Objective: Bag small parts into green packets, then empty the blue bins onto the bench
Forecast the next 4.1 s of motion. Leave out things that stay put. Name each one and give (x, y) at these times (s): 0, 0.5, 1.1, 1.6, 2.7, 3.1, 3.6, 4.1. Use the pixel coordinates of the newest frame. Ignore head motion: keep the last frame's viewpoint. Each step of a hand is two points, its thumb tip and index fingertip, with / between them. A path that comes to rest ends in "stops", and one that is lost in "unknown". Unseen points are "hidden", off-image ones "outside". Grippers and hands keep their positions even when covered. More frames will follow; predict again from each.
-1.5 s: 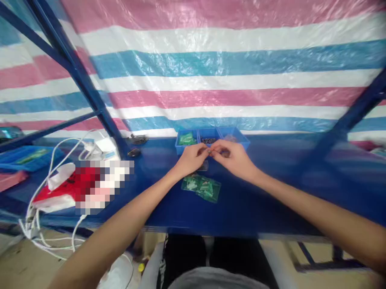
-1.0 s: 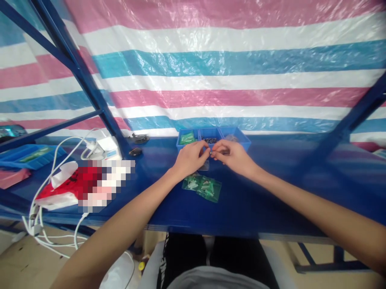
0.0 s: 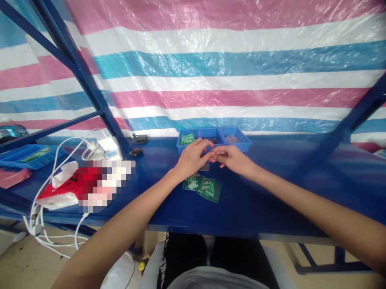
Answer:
right hand: (212, 158)/(209, 158) (212, 153)/(211, 156) (212, 151)/(212, 156) (211, 152)/(212, 154) (212, 148)/(214, 154) (213, 151)/(212, 149) (210, 151)/(215, 152) (214, 152)/(212, 154)

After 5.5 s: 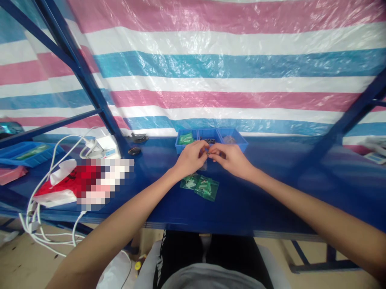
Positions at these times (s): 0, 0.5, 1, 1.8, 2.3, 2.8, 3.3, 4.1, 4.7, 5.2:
left hand: (206, 153)/(210, 151) (198, 148)/(200, 146) (196, 183)/(194, 167) (194, 175)/(195, 168) (216, 154)/(213, 154) (216, 155)/(212, 156) (217, 154)/(215, 153) (214, 149)/(217, 148) (217, 153)/(213, 154) (218, 150)/(214, 155)
right hand: (210, 155)/(210, 157) (214, 142)/(213, 141) (205, 173)/(203, 171) (205, 171)/(201, 174) (214, 153)/(214, 154) (214, 152)/(213, 154) (214, 150)/(214, 156) (213, 151)/(215, 157) (216, 149)/(219, 153) (219, 150)/(215, 150)

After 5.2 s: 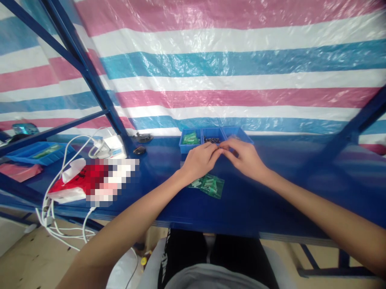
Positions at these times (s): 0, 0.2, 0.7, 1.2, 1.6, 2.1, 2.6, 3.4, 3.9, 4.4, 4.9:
green packet of small parts: (213, 186) (213, 186) (213, 186) (213, 186) (213, 186) (213, 186) (213, 186) (224, 168) (217, 161) (219, 158) (223, 155)
left hand: (222, 150)/(218, 155) (221, 149)/(215, 158) (220, 152)/(220, 150) (219, 150)/(220, 150) (217, 152)/(218, 150) (203, 149)/(205, 148) (196, 176)/(195, 163) (209, 156)/(209, 157) (207, 159)/(214, 151) (212, 158)/(215, 152) (215, 154)/(217, 152)
right hand: (223, 149)/(219, 149) (222, 151)/(219, 153) (218, 150)/(222, 156) (220, 149)/(222, 158) (217, 151)/(221, 152) (218, 141)/(217, 140) (206, 178)/(208, 169) (216, 165)/(222, 164) (213, 155)/(224, 153) (215, 152)/(225, 149) (219, 143)/(226, 146)

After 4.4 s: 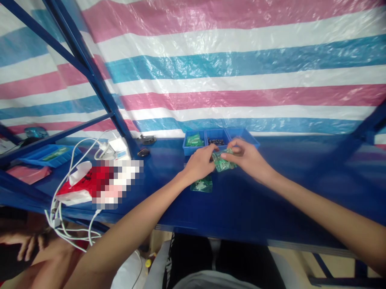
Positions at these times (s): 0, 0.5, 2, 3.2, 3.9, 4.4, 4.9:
green packet of small parts: (224, 161) (229, 157) (224, 152) (221, 150) stops
left hand: (216, 160)/(219, 154) (220, 156)/(222, 154) (222, 156)/(224, 147) (221, 159)/(222, 145) (220, 151)/(221, 135) (218, 150)/(224, 145) (217, 155)/(223, 145)
right hand: (220, 154)/(230, 152) (224, 145)/(231, 148) (227, 145)/(226, 146) (223, 149)/(234, 157) (227, 146)/(225, 146) (226, 149)/(224, 145) (227, 145)/(236, 155)

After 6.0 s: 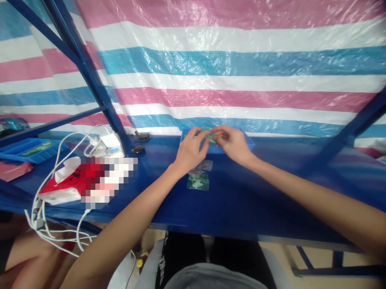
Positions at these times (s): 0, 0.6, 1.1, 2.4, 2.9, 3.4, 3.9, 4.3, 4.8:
green packet of small parts: (209, 136) (194, 139) stops
small clear packet of brown parts: (206, 165) (206, 165) (206, 165) (217, 156) (215, 156) (217, 153) stops
left hand: (208, 140)/(212, 132) (190, 138)/(191, 137) (193, 137)/(195, 135) (212, 156)/(214, 156) (212, 155)/(211, 158) (211, 160)/(218, 151) (211, 151)/(212, 153) (213, 154)/(214, 154) (218, 156)/(217, 150)
right hand: (214, 136)/(211, 133) (198, 132)/(194, 134) (205, 152)/(199, 155) (221, 151)/(219, 157) (216, 156)/(217, 156) (217, 151)/(220, 149) (220, 153)/(219, 151) (218, 152)/(219, 156) (218, 150)/(219, 155)

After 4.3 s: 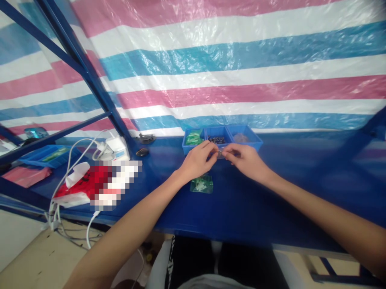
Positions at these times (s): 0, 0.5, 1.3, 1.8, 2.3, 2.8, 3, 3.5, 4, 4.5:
small clear packet of brown parts: (221, 153) (221, 152) (243, 132) (242, 138) stops
small clear packet of brown parts: (192, 170) (192, 170) (192, 170) (192, 170) (198, 169) (210, 165) (212, 159) (219, 152) stops
left hand: (217, 154)/(218, 155) (222, 157)/(221, 150) (215, 153)/(219, 147) (205, 145)/(210, 141) (194, 173)/(197, 160) (203, 164)/(212, 160) (209, 158)/(221, 143) (218, 152)/(221, 137) (218, 156)/(221, 153) (219, 152)/(221, 156)
right hand: (222, 153)/(223, 157) (221, 151)/(223, 156) (251, 130)/(247, 129) (228, 153)/(222, 155) (221, 172)/(205, 173) (220, 165)/(214, 167) (221, 161)/(216, 159) (220, 155)/(223, 158) (221, 155)/(221, 156) (224, 152)/(223, 154)

